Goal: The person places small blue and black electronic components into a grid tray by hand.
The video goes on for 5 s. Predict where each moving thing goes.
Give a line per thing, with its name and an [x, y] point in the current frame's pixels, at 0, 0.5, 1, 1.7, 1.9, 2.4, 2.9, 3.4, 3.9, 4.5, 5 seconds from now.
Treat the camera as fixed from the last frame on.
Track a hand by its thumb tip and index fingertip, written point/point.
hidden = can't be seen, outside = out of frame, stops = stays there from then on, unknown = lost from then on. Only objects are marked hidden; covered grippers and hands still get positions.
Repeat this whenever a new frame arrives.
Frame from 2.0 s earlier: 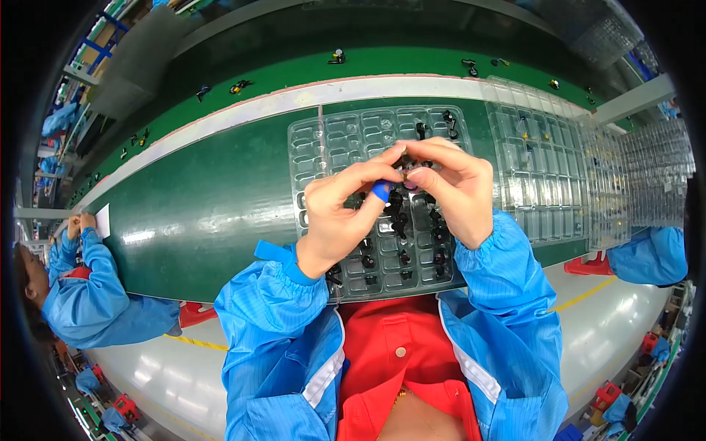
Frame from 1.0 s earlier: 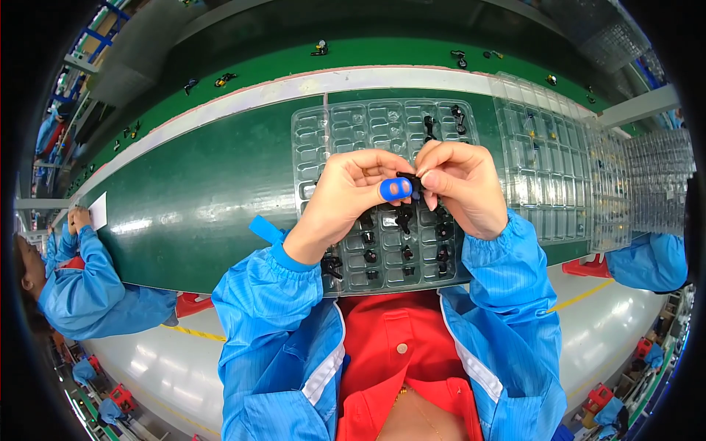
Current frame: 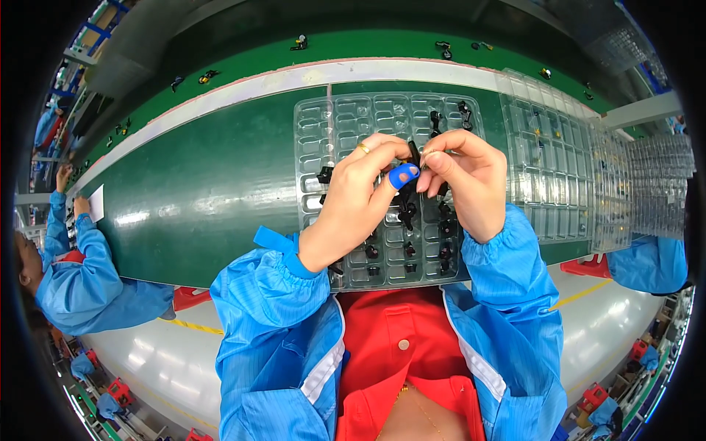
black earbud with circuit board: [415, 157] [417, 158] [424, 166] [406, 164] [340, 66] [277, 58] stops
black earbud shell: hidden hidden hidden hidden [365, 177] [365, 177] [364, 176] [371, 163] [378, 146] [399, 141] [410, 163]
small wired circuit board with yellow battery: [481, 45] [481, 45] [481, 45] [481, 45] [481, 45] [432, 37] [411, 54] [418, 174] [403, 169] [395, 173] [400, 188]
left hand: [407, 172]/[405, 156] [407, 172]/[409, 154] [417, 184]/[418, 161] [403, 170]/[413, 162] [334, 78]/[341, 64] [320, 104]/[325, 80] [358, 180]/[371, 161] [398, 132]/[407, 127] [403, 154]/[403, 141] [395, 147]/[402, 123] [405, 170]/[410, 135]
right hand: [428, 156]/[424, 151] [421, 161]/[420, 140] [427, 159]/[418, 147] [420, 162]/[419, 137] [465, 102]/[461, 86] [441, 36]/[434, 31] [435, 46]/[436, 49] [433, 150]/[429, 135] [420, 170]/[418, 130] [436, 167]/[434, 161] [420, 178]/[421, 153]

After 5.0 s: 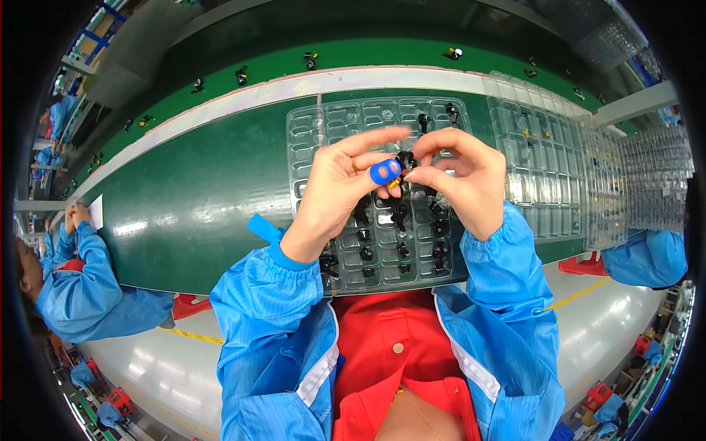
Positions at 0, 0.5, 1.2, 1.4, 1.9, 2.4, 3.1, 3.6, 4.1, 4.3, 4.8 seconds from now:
black earbud shell: [405, 161] [419, 185] [407, 169] [411, 161] [407, 152] [411, 153] [421, 161] [424, 159] [416, 161] [418, 158] [316, 61]
small wired circuit board with yellow battery: [399, 176] [418, 184] [411, 172] [418, 163] [413, 155] [414, 150] [424, 161] [426, 157] [417, 161] [419, 158] hidden
left hand: [400, 167]/[403, 135] [403, 174]/[396, 125] [401, 156]/[423, 167] [404, 159]/[414, 162] [401, 156]/[398, 153] [401, 158]/[406, 151] [424, 185]/[422, 156] [428, 182]/[427, 156] [419, 185]/[422, 154] [421, 182]/[425, 155] [312, 74]/[323, 60]
right hand: [414, 176]/[415, 151] [423, 182]/[412, 168] [418, 166]/[410, 162] [423, 153]/[414, 155] [423, 152]/[416, 147] [416, 164]/[411, 141] [427, 156]/[416, 144] [426, 156]/[420, 145] [419, 155]/[412, 142] [421, 155]/[414, 142] [490, 147]/[486, 125]

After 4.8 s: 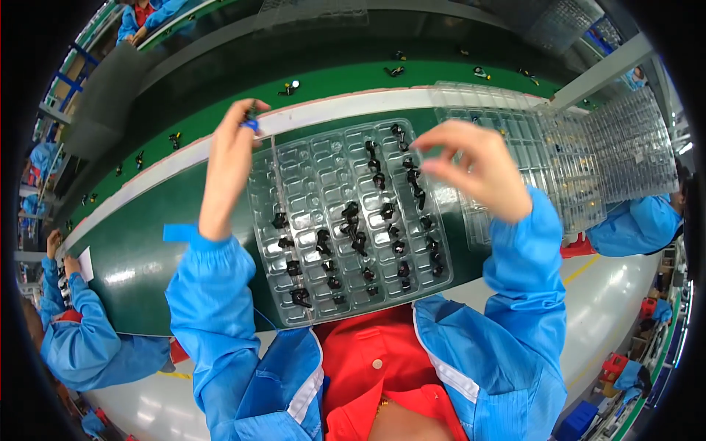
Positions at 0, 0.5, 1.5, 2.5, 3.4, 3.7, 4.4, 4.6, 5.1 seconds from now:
black earbud shell: [249, 115] [108, 163] stops
black earbud shell: [351, 211] [351, 211] hidden [345, 192] [338, 187] [354, 198] [341, 178] [344, 175] [346, 182]
small wired circuit board with yellow battery: [481, 73] [473, 72] [370, 206] [352, 200] [349, 198] [361, 203] [355, 183] [356, 177] [362, 188]
left hand: [251, 125]/[261, 107] [241, 135]/[243, 107] [340, 211]/[342, 202] [342, 193]/[350, 188] [356, 201]/[364, 200] [360, 204]/[364, 199] [354, 198]/[351, 184] [355, 196]/[351, 183] [366, 207]/[362, 184]
right hand: [429, 167]/[422, 146] [480, 77]/[473, 70] [399, 202]/[396, 190] [370, 205]/[377, 193] [361, 203]/[356, 192] [367, 192]/[361, 189] [368, 184]/[364, 167] [368, 182]/[362, 167] [368, 178]/[360, 172]

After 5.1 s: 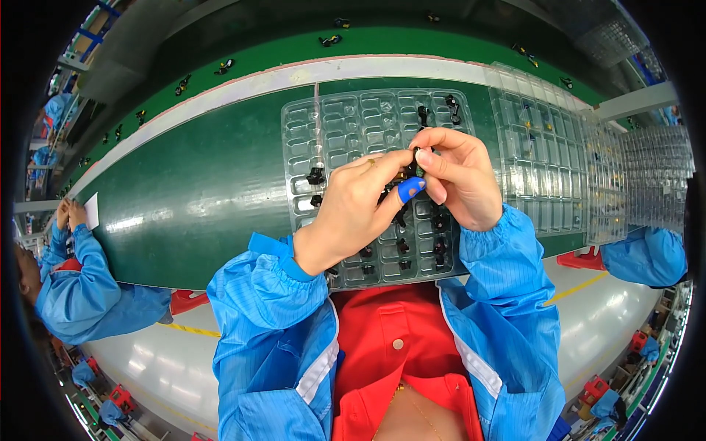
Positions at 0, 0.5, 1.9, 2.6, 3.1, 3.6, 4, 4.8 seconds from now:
black earbud shell: [416, 164] [363, 144] [157, 81] stops
small wired circuit board with yellow battery: [419, 166] [403, 143] hidden hidden hidden hidden hidden hidden
black earbud shell: [316, 175] [316, 175] [290, 178] [358, 152] [352, 159] [350, 145] [348, 136] [367, 162]
small wired circuit board with yellow battery: hidden hidden [388, 114] [373, 160] [368, 160] stops
left hand: [412, 184]/[413, 158] [395, 159]/[401, 140] [288, 186]/[294, 169] [354, 158]/[357, 137] [351, 166]/[359, 143] [351, 154]/[353, 134] [354, 147]/[362, 119] [344, 165]/[366, 112]
right hand: [423, 154]/[412, 145] [409, 146]/[404, 128] [405, 108]/[402, 110] [383, 152]/[372, 136] [373, 152]/[365, 142] [380, 161]/[377, 147] [379, 166]/[379, 149] [371, 170]/[366, 143]

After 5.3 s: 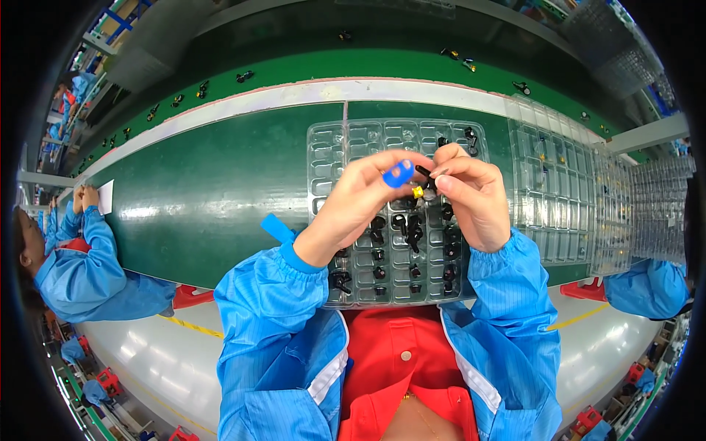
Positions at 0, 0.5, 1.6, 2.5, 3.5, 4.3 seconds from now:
black earbud shell: [426, 178] [430, 179] [425, 169] [431, 176] [417, 177] [380, 164]
small wired circuit board with yellow battery: [422, 189] [433, 184] [426, 172] [432, 180] [425, 171] [401, 158]
left hand: [413, 174]/[424, 157] [429, 192]/[434, 185] [412, 184]/[416, 166] [424, 197]/[430, 175] [424, 188]/[430, 166] [403, 174]/[410, 150]
right hand: [436, 189]/[432, 178] [440, 182]/[436, 176] [432, 174]/[430, 156] [434, 172]/[429, 159] [429, 160]/[425, 151] [403, 150]/[399, 139]

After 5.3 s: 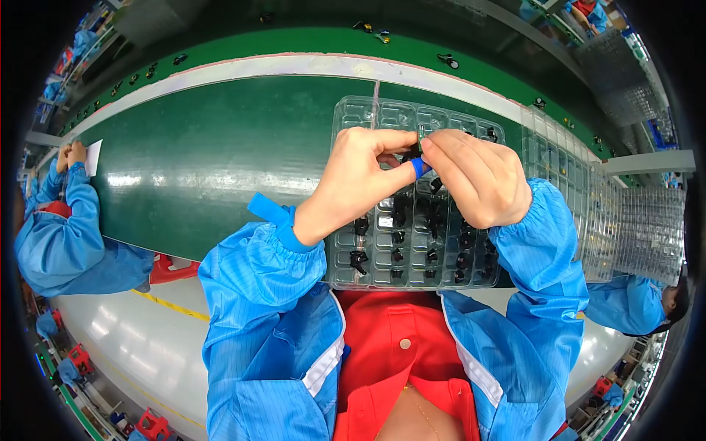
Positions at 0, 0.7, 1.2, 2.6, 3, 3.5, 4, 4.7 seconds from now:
black earbud shell: [417, 152] [360, 92] hidden [290, 42] stops
small wired circuit board with yellow battery: [382, 36] [382, 36] [349, 32] [484, 215] [451, 204] [458, 199] [504, 198] [523, 179]
black earbud shell: hidden [358, 202] [358, 202] [358, 202] [358, 202] [356, 197] [453, 156] [470, 177]
left hand: [419, 164]/[422, 139] [361, 105]/[365, 92] [297, 41]/[295, 24] [352, 182]/[355, 175] [343, 206]/[355, 188] [340, 195]/[350, 186] [441, 155]/[445, 156] [461, 177]/[464, 168]
right hand: [446, 173]/[436, 141] [398, 70]/[394, 66] [358, 38]/[356, 35] [457, 194]/[457, 185] [442, 189]/[443, 185] [442, 192]/[443, 186] [459, 197]/[475, 191] [467, 183]/[483, 164]

